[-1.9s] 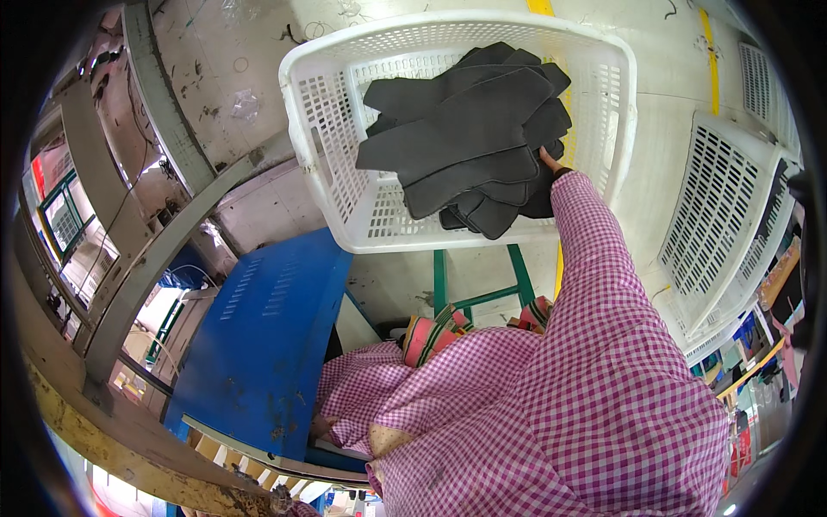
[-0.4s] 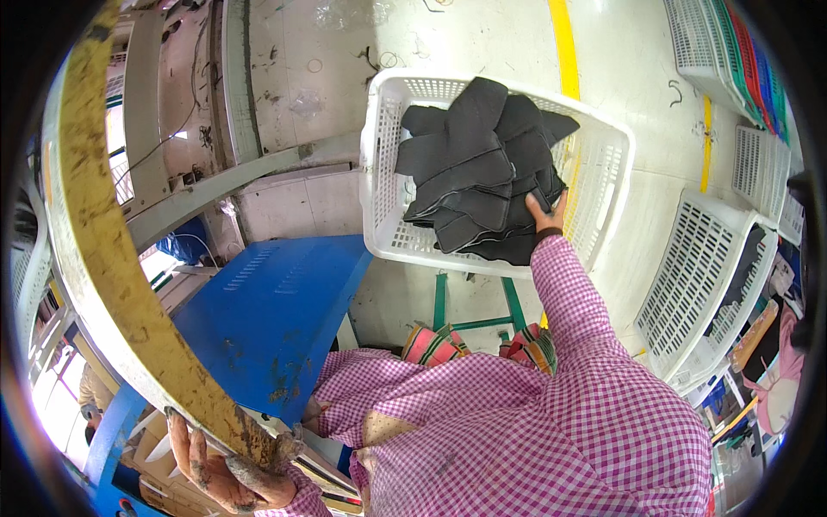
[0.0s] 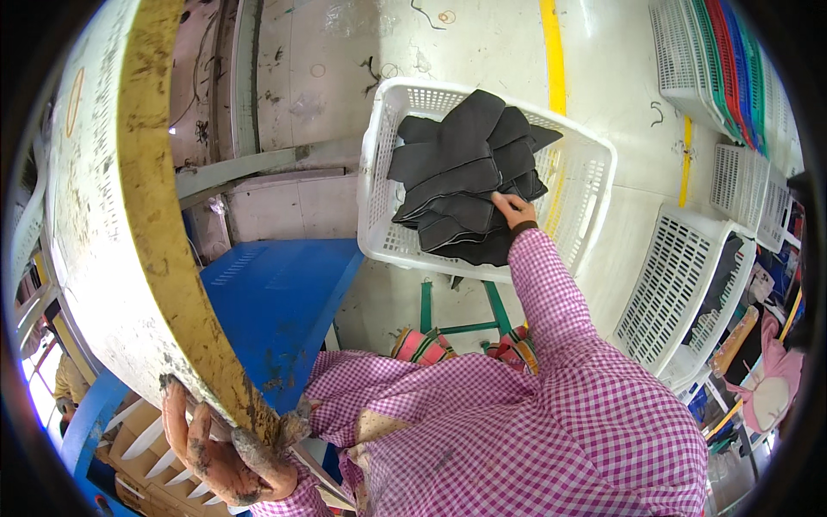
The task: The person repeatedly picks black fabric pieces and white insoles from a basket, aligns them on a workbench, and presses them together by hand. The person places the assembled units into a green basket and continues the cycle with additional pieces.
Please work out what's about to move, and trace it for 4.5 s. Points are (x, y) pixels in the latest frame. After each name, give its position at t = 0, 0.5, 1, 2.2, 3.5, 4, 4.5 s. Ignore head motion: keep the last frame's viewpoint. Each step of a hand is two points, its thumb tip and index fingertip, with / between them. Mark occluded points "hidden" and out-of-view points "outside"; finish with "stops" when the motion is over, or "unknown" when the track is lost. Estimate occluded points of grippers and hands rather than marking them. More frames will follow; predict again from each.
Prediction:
stack of black fabric shoe uppers: (465, 168) (464, 163) (509, 173) outside outside (295, 503) (309, 477)
left hand: (234, 436)/(186, 400) (248, 425)/(211, 394) (251, 418)/(189, 380) outside outside/(339, 516) (336, 473)/(329, 468) outside
right hand: (490, 197)/(498, 200) (477, 169)/(504, 177) (559, 190)/(573, 194) outside outside (239, 508)/(214, 502) (227, 452)/(213, 454)

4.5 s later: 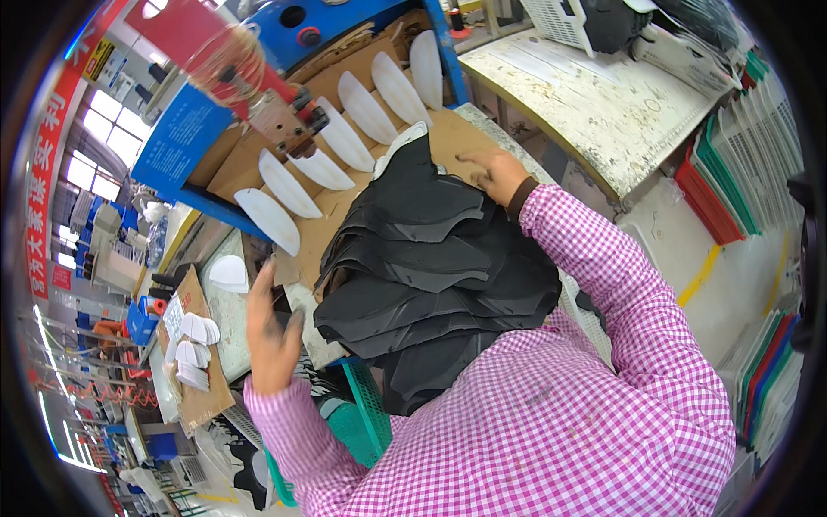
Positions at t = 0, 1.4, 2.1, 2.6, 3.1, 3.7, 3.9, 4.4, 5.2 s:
stack of black fabric shoe uppers: (426, 271) (450, 255) (417, 282) stops
black shoe upper with white trim: hidden (609, 297) (609, 297) (602, 301) (630, 291) (737, 203) (647, 143) (216, 359) (386, 294)
left hand: (297, 319)/(276, 278) (418, 298)/(416, 237) (628, 208)/(632, 160) (613, 160)/(597, 128) (638, 229)/(638, 169) (659, 208)/(694, 170) (639, 204)/(674, 155) (258, 430)/(232, 412) (335, 359)/(329, 346)
right hand: (476, 174)/(464, 161) (599, 270)/(598, 257) (567, 324)/(566, 327) (575, 314)/(569, 327) (622, 299)/(618, 305) (735, 252)/(736, 241) (728, 217)/(703, 178) (441, 122)/(427, 100) (431, 255)/(414, 231)

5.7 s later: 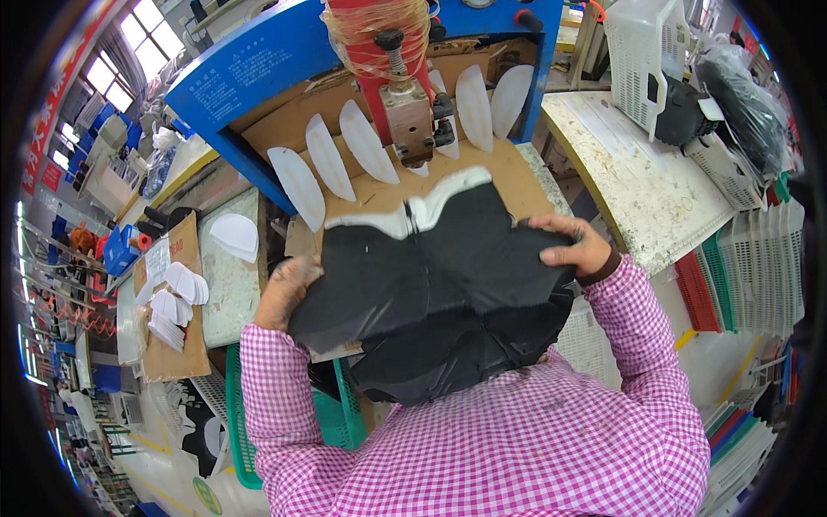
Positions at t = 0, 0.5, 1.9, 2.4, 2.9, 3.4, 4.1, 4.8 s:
black shoe upper with white trim: (426, 269) (410, 207) (491, 183) (479, 184) (467, 199) (331, 198) (404, 180) (456, 191)
left hand: (300, 268)/(318, 264) (333, 250)/(327, 227) (384, 212)/(378, 195) (382, 219)/(368, 200) (366, 251)/(347, 226) (252, 284)/(237, 268) (305, 240)/(291, 220) (353, 238)/(339, 214)
right hand: (548, 255)/(528, 227) (512, 199)/(503, 173) (597, 183)/(592, 172) (579, 163)/(574, 157) (576, 175)/(572, 165) (463, 155)/(456, 151) (534, 149)/(529, 140) (583, 180)/(578, 171)

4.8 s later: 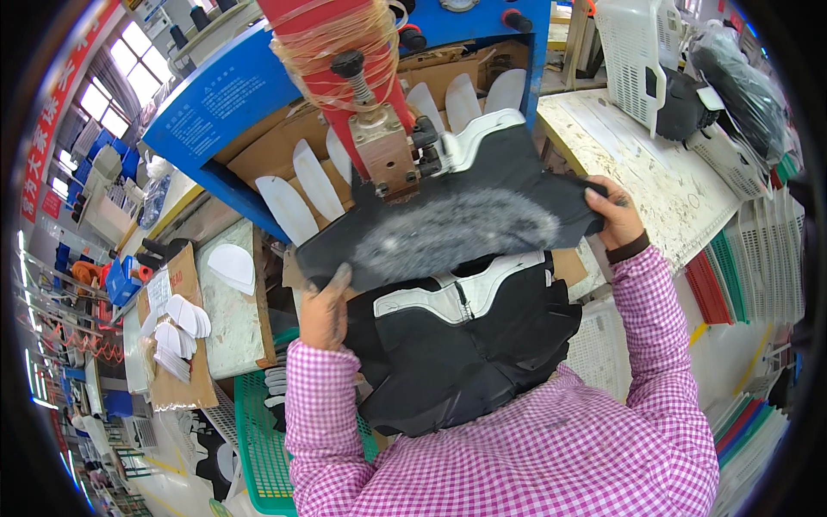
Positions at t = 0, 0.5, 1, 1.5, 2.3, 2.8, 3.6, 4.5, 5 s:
black shoe upper with white trim: (452, 213) (442, 238) (496, 297) (530, 292) (530, 292) (530, 292) (530, 292) (424, 336) (392, 324)
white half-moon insole piece: hidden hidden hidden (597, 171) (448, 333) (467, 310) (473, 231) (487, 280) (432, 325)
left hand: (347, 272)/(330, 247) (326, 304)/(310, 280) (317, 359)/(322, 351) (254, 358)/(263, 348) (426, 334)/(424, 250) (454, 371)/(446, 285) (430, 399)/(442, 378) (425, 357)/(401, 351) (429, 356)/(402, 339)
right hand: (587, 191)/(580, 180) (579, 214)/(576, 196) (601, 191)/(602, 180) (586, 209)/(600, 203) (580, 286)/(574, 272) (514, 270)/(508, 254) (514, 228)/(510, 225) (530, 277)/(527, 265) (492, 344)/(492, 335)

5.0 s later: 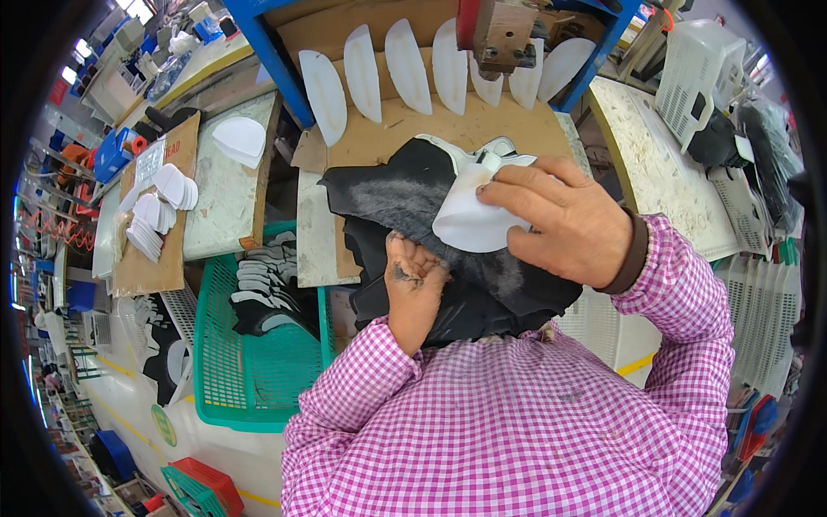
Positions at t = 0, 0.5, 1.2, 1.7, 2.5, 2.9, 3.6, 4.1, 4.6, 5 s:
black shoe upper with white trim: (426, 207) (413, 205) (420, 196) (420, 173) (422, 180) (421, 180) (410, 179) (414, 206) (396, 213) (402, 212)
white half-moon insole piece: (476, 213) (458, 223) (456, 224) (437, 225) (452, 199) (446, 202) (397, 228) (421, 247) (401, 248) (400, 252)
left hand: (442, 261)/(418, 236) (448, 265)/(421, 230) (445, 241)/(437, 210) (450, 234)/(446, 217) (448, 234)/(441, 211) (441, 235)/(435, 221) (367, 227)/(350, 206) (389, 248)/(381, 241) (392, 256)/(385, 248) (386, 259)/(376, 240)
right hand: (531, 250)/(537, 238) (513, 260)/(527, 254) (504, 250)/(491, 225) (464, 245)/(451, 215) (456, 264)/(434, 231) (461, 271)/(428, 241) (521, 223)/(518, 163) (505, 235)/(504, 183) (434, 288)/(415, 251) (433, 295)/(415, 256)

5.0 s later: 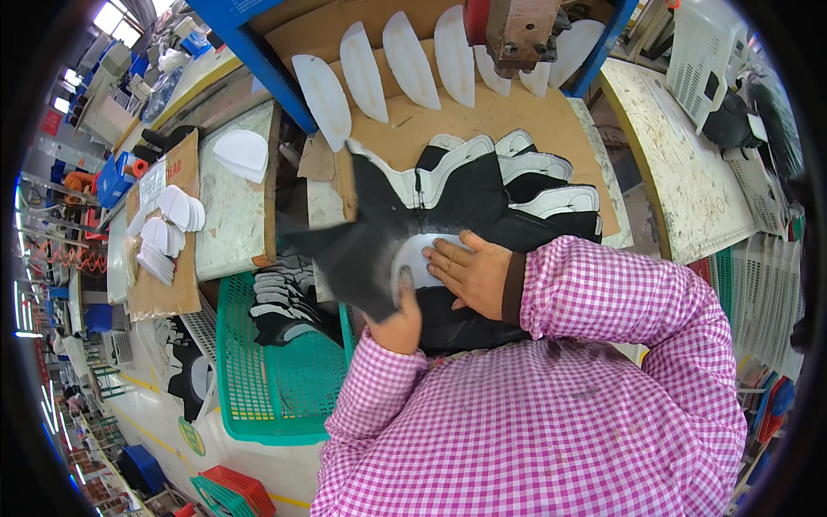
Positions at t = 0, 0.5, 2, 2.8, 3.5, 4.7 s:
black shoe upper with white trim: (420, 226) (364, 237) (303, 233) (312, 183) (234, 346) (288, 323)
white half-moon insole piece: (420, 261) (377, 271) hidden (333, 224) hidden hidden
left hand: (406, 271)/(394, 252) (332, 297)/(316, 278) (345, 255)/(318, 237) (301, 342)/(300, 325) (247, 435)/(225, 418) (320, 314)/(301, 311)
right hand: (456, 302)/(435, 263) (455, 309)/(433, 285) (348, 247)/(311, 205) (354, 210)/(349, 198) (337, 325)/(282, 353) (513, 257)/(501, 199)

